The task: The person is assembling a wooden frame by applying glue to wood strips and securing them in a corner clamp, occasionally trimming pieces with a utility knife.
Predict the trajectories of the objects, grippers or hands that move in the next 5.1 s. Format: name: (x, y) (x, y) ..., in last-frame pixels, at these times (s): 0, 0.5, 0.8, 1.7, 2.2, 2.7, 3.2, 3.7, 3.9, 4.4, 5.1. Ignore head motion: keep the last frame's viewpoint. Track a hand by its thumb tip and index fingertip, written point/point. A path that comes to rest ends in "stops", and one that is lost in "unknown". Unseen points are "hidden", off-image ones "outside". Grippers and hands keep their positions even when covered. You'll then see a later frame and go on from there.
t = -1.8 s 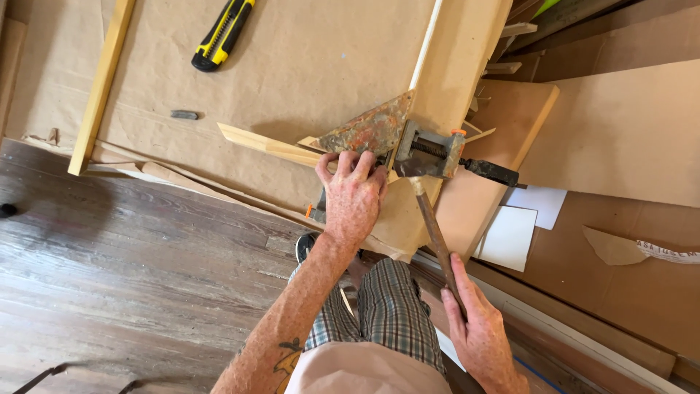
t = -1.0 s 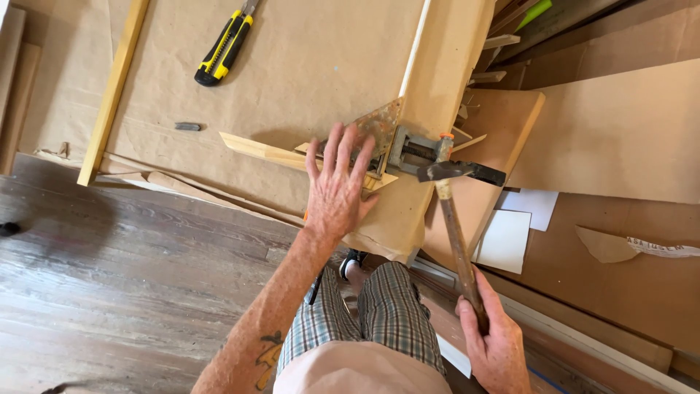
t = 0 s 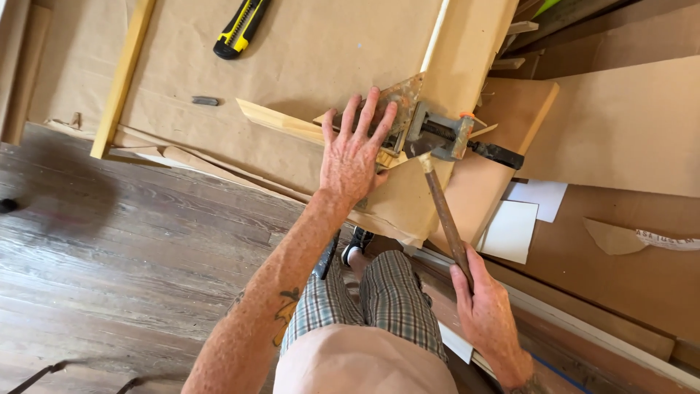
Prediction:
wooden-handled hammer: (443, 211) (449, 210) (464, 214) (477, 215) (440, 208) (560, 51) outside stops
grey corner clamp with black handles: (429, 134) (429, 134) (429, 134) (429, 134) (429, 134) (429, 134) (410, 148) (416, 154) (418, 156) (415, 155) (418, 150)
left hand: (386, 179)/(392, 104) (384, 180)/(392, 106) (385, 180)/(393, 106) (386, 181)/(396, 107) (387, 180)/(396, 105) (398, 178)/(382, 111) (349, 242)/(331, 253) (347, 245)/(343, 263) (343, 246)/(339, 262) (367, 259)/(359, 275) (333, 266)/(346, 269)
right hand: (455, 273)/(459, 246) (453, 270)/(460, 242) (459, 273)/(466, 246) (468, 274)/(470, 251) (456, 267)/(460, 243) (556, 112)/(570, 83) (506, 103)/(502, 102) (482, 177)/(492, 182) (482, 179)/(485, 177) (486, 165)/(504, 166) (508, 170)/(505, 163)

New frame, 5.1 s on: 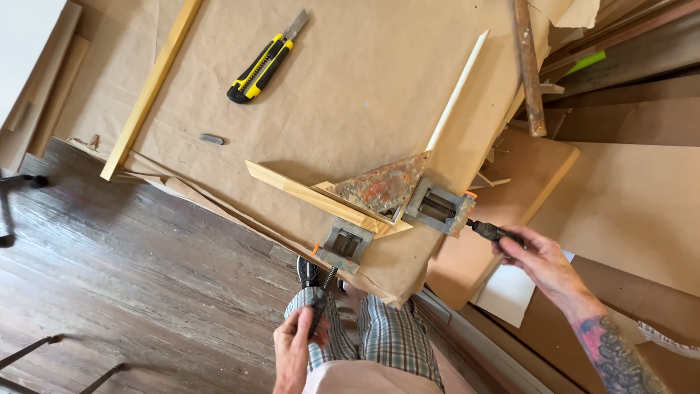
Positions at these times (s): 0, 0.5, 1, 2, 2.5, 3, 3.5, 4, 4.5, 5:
paint-spattered triangular wood block: (384, 185) (384, 185) (384, 185) (384, 185) (396, 186) (350, 131) (332, 129) stops
L-shaped gold frame half: (442, 123) (442, 123) (442, 123) (442, 123) (442, 123) (442, 123) (435, 148) (468, 143) outside outside
grey corner clamp with black handles: (416, 205) (417, 205) (415, 206) (415, 200) (415, 201) (392, 203) stops
left hand: (309, 312)/(322, 315) (324, 322)/(304, 311) (305, 307)/(325, 329) (346, 254)/(318, 224) (386, 220)/(361, 170) (346, 162)/(332, 113) (356, 195)/(341, 182) (349, 209)/(374, 171) unknown
right hand: (501, 244)/(499, 235) (518, 223)/(496, 243) (497, 252)/(515, 232) (517, 239)/(509, 233) (515, 247)/(511, 231) (522, 231)/(515, 224) (425, 147)/(440, 143) (461, 101)/(499, 41) (343, 341)/(335, 281) outside

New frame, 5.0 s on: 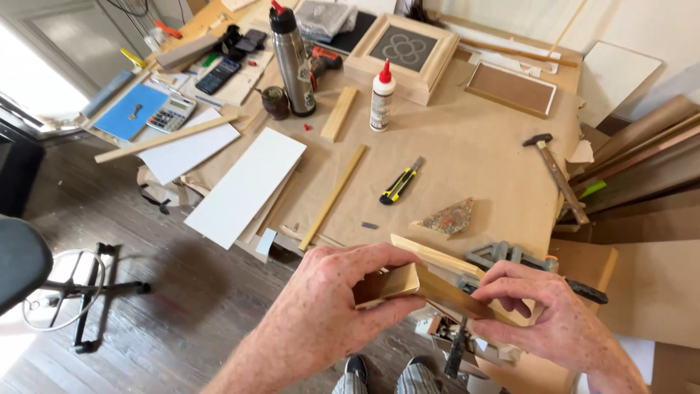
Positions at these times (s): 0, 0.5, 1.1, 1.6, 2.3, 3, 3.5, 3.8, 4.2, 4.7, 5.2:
L-shaped gold frame half: (421, 282) (463, 309) (525, 350) (514, 362) (359, 279) (309, 198) (325, 194) stops
left hand: (425, 305)/(417, 271) (448, 327)/(472, 281) (492, 360)/(513, 321) (532, 377)/(530, 330) (311, 307)/(308, 281) (278, 248)/(269, 241) (294, 250)/(285, 240) (294, 243)/(300, 228) (294, 237)/(326, 214) (258, 250)/(307, 212) (368, 239)/(372, 228)
right hand: (473, 327)/(471, 309) (445, 324)/(463, 243) (532, 297)/(521, 256) outside/(561, 321) (579, 336)/(539, 301) (480, 282)/(458, 267) (412, 313)/(404, 301) (361, 296)/(364, 297) (314, 314)/(327, 281) (314, 308)/(328, 284) (400, 301)/(396, 316)

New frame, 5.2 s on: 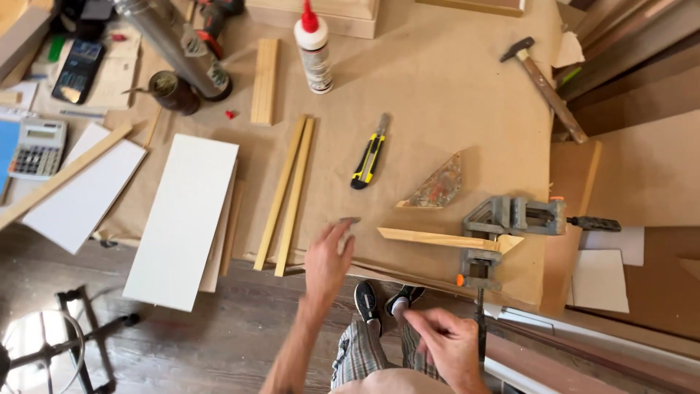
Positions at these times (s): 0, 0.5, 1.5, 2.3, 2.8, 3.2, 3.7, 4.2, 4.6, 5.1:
yellow and black utility knife: (370, 156) (370, 156) (370, 156) (448, 190) (591, 290) (542, 270) (543, 274) (548, 272) (539, 282) (545, 280)
mitred pine wood strip: (448, 240) (443, 236) (453, 233) (453, 233) (415, 239) (409, 239) (413, 237) stops
left hand: (352, 240)/(353, 225) (401, 247)/(407, 217) (415, 227)/(423, 239) (445, 223)/(429, 196) (471, 263)/(474, 238) (460, 263)/(467, 241) stops
right hand: (413, 314)/(413, 332) (483, 313)/(465, 303) (542, 334)/(530, 288) (538, 301)/(551, 279) (547, 275)/(562, 265) (518, 261)/(523, 244) (510, 270)/(513, 252) (513, 271)/(518, 250) (506, 280)/(509, 261) (510, 280)/(512, 259)

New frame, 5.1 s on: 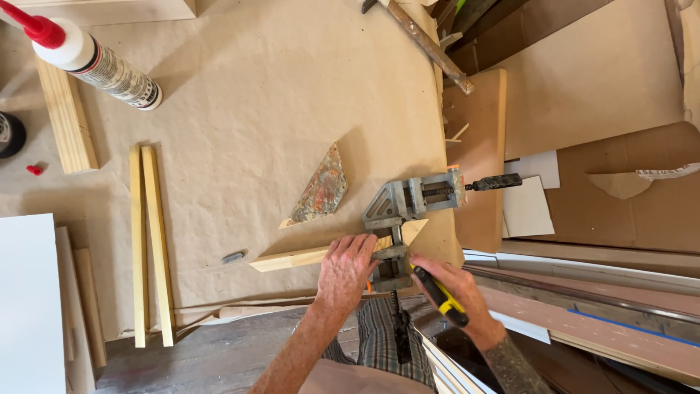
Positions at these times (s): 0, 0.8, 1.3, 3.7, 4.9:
yellow and black utility knife: (437, 293) (451, 267) (453, 279) (80, 243) (80, 243)
left hand: (374, 262)/(372, 241) (373, 262)/(373, 241) (387, 316)/(379, 285) outside outside
right hand: (420, 275)/(417, 254) (427, 258)/(427, 235) (437, 276)/(429, 257) outside outside

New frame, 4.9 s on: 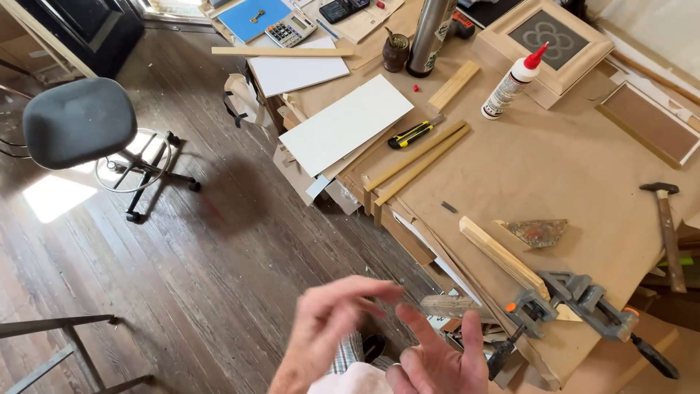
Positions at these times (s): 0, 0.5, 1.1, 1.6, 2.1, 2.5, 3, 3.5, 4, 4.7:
left hand: (354, 302)/(392, 288) (438, 346)/(445, 336) (358, 325)/(414, 282) (354, 333)/(398, 273) (330, 318)/(392, 262) (338, 329)/(385, 256) (361, 317)/(382, 225) (321, 210)/(319, 180) (376, 236)/(371, 234) (402, 197)/(398, 183)

